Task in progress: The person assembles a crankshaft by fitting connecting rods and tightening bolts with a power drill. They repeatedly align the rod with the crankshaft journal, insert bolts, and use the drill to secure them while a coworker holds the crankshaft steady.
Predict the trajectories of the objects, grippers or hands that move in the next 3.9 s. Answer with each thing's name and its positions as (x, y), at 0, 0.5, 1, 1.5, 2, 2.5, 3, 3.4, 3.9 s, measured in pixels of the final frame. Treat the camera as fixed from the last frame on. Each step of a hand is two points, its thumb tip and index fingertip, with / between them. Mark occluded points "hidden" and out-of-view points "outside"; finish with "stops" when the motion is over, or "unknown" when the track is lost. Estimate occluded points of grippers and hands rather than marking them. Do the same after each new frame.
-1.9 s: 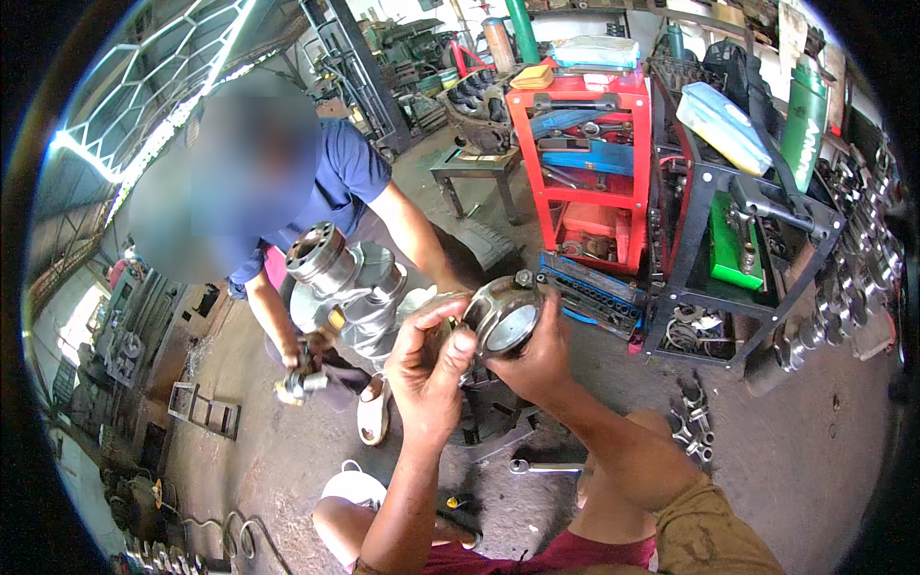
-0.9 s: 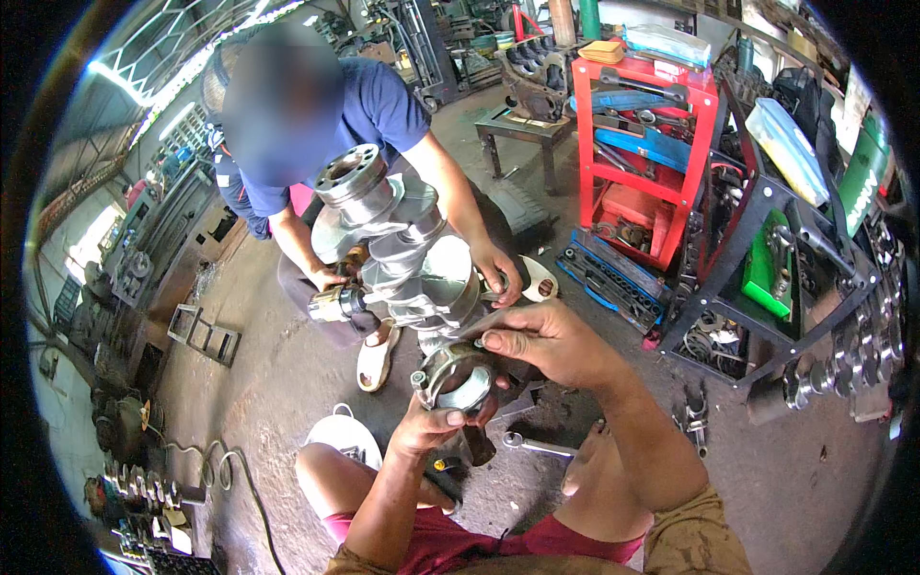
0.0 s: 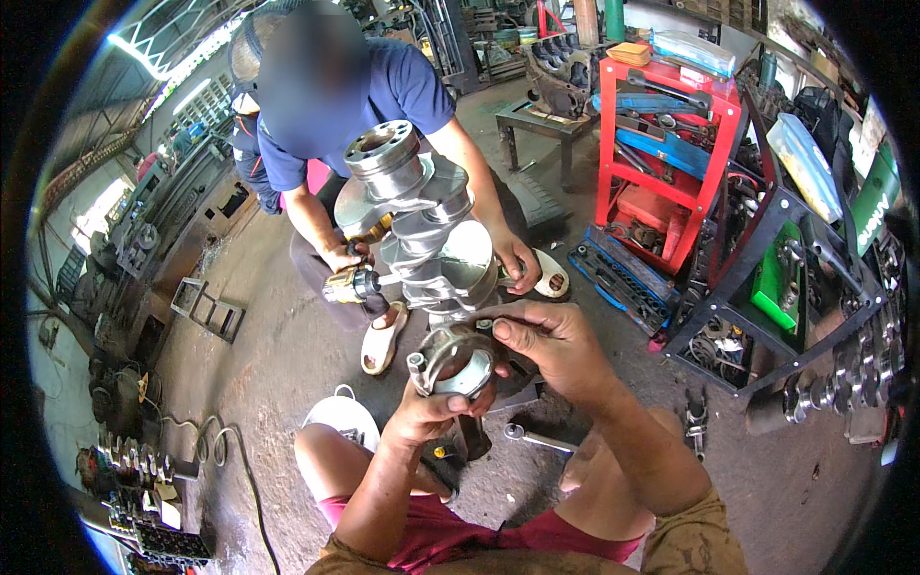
steel connecting rod with bolted cap: (459, 374) (461, 376) (442, 379) (444, 384) (465, 359) (779, 357) (790, 267) stops
left hand: (459, 407)/(491, 352) (473, 414)/(495, 360) (447, 413)/(471, 360) (451, 418)/(469, 366) (466, 387)/(475, 299) (513, 380)/(504, 343) (466, 391)/(455, 367) (478, 392)/(467, 367) (478, 409)/(471, 385)
right hand: (497, 327)/(477, 320) (496, 333)/(477, 322) (484, 331)/(465, 319) (475, 346)/(462, 333) (512, 432)/(520, 352) (768, 410)/(775, 406) (794, 267)/(803, 280) (783, 278)/(807, 283) (786, 286)/(804, 284)

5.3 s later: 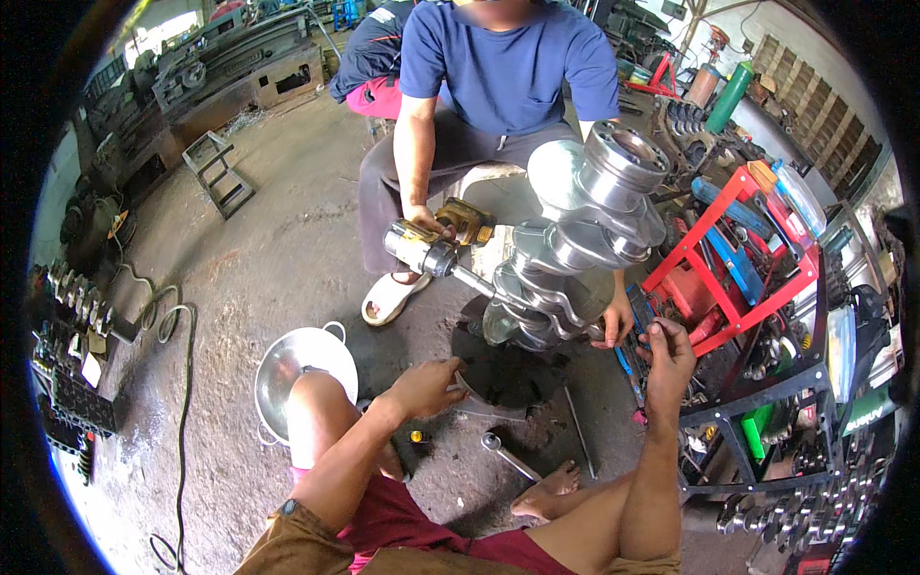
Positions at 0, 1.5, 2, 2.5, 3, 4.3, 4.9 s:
steel connecting rod: (578, 331) (582, 324) (586, 326) (611, 362) (584, 376) (527, 344) (518, 350)
curved connecting rod cap: hidden hidden hidden (493, 274) (491, 274) (443, 297) (452, 306)
left hand: (464, 395)/(459, 369) (500, 250)/(517, 251) (467, 243)/(492, 261) (465, 239)/(486, 260) (450, 246)/(475, 252) (393, 250)/(442, 264) (407, 248)/(467, 261)
right hand: (654, 327)/(653, 323) (578, 338)/(592, 304) (582, 338)/(592, 314) (635, 390)/(648, 372) (618, 403)/(629, 383) (560, 380)/(582, 355) (541, 391)/(566, 369)

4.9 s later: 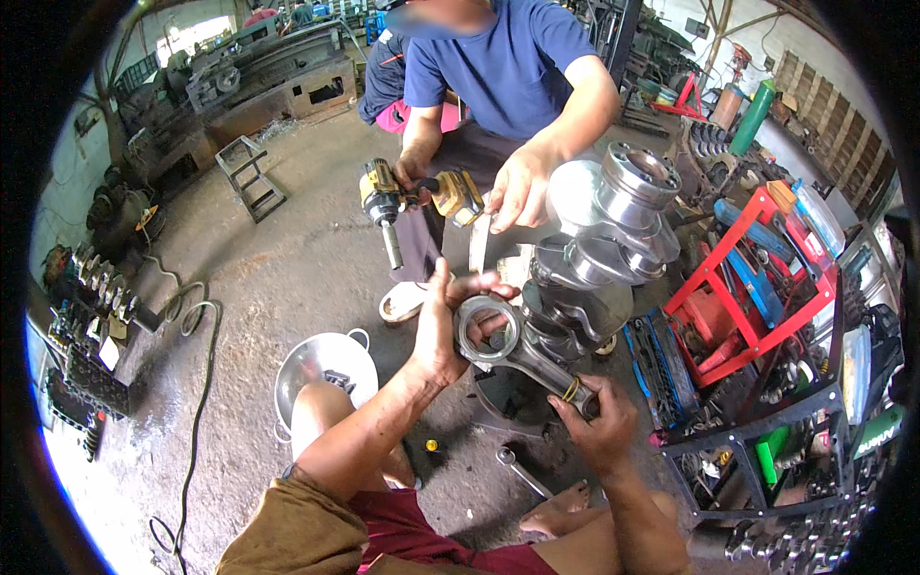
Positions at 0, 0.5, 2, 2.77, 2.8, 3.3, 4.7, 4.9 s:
steel connecting rod: (535, 361) (467, 370) (484, 395) (502, 408) (502, 408) (508, 410) (493, 417) (492, 416)
curved connecting rod cap: (474, 316) (437, 332) (473, 384) (489, 402) (489, 402) (493, 401) (517, 423) (520, 423)
rod cap bolt: hidden hidden (552, 371) (562, 383) (562, 382) (562, 385) (534, 394) (536, 393)
left hand: (434, 258)/(490, 274) (480, 364)/(463, 290) (496, 412)/(488, 351) (508, 429)/(505, 365) (509, 429)/(506, 364) (510, 430)/(512, 365) (506, 452)/(521, 378) (505, 454)/(523, 379)
right hand: (555, 403)/(581, 383) (527, 385)/(513, 368) (570, 358)/(550, 356) (575, 385)/(558, 360) (576, 382)/(559, 359) (575, 382)/(565, 373) (541, 406)/(536, 387) (541, 402)/(539, 383)

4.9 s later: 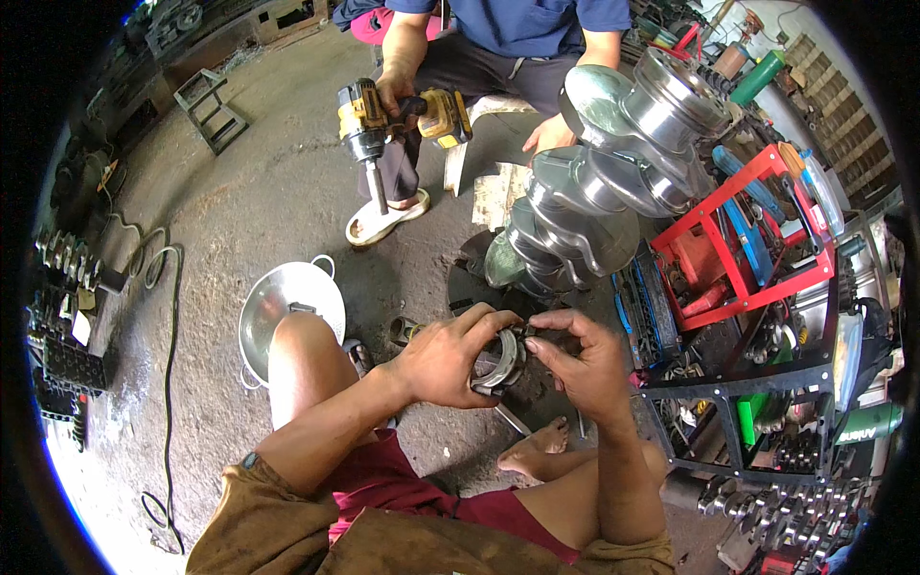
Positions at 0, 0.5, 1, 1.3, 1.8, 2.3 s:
right hand: (532, 344)/(530, 320) (527, 336)/(532, 328) (527, 328)/(541, 337) (527, 324)/(540, 335) (525, 322)/(536, 334) (528, 333)/(529, 323)

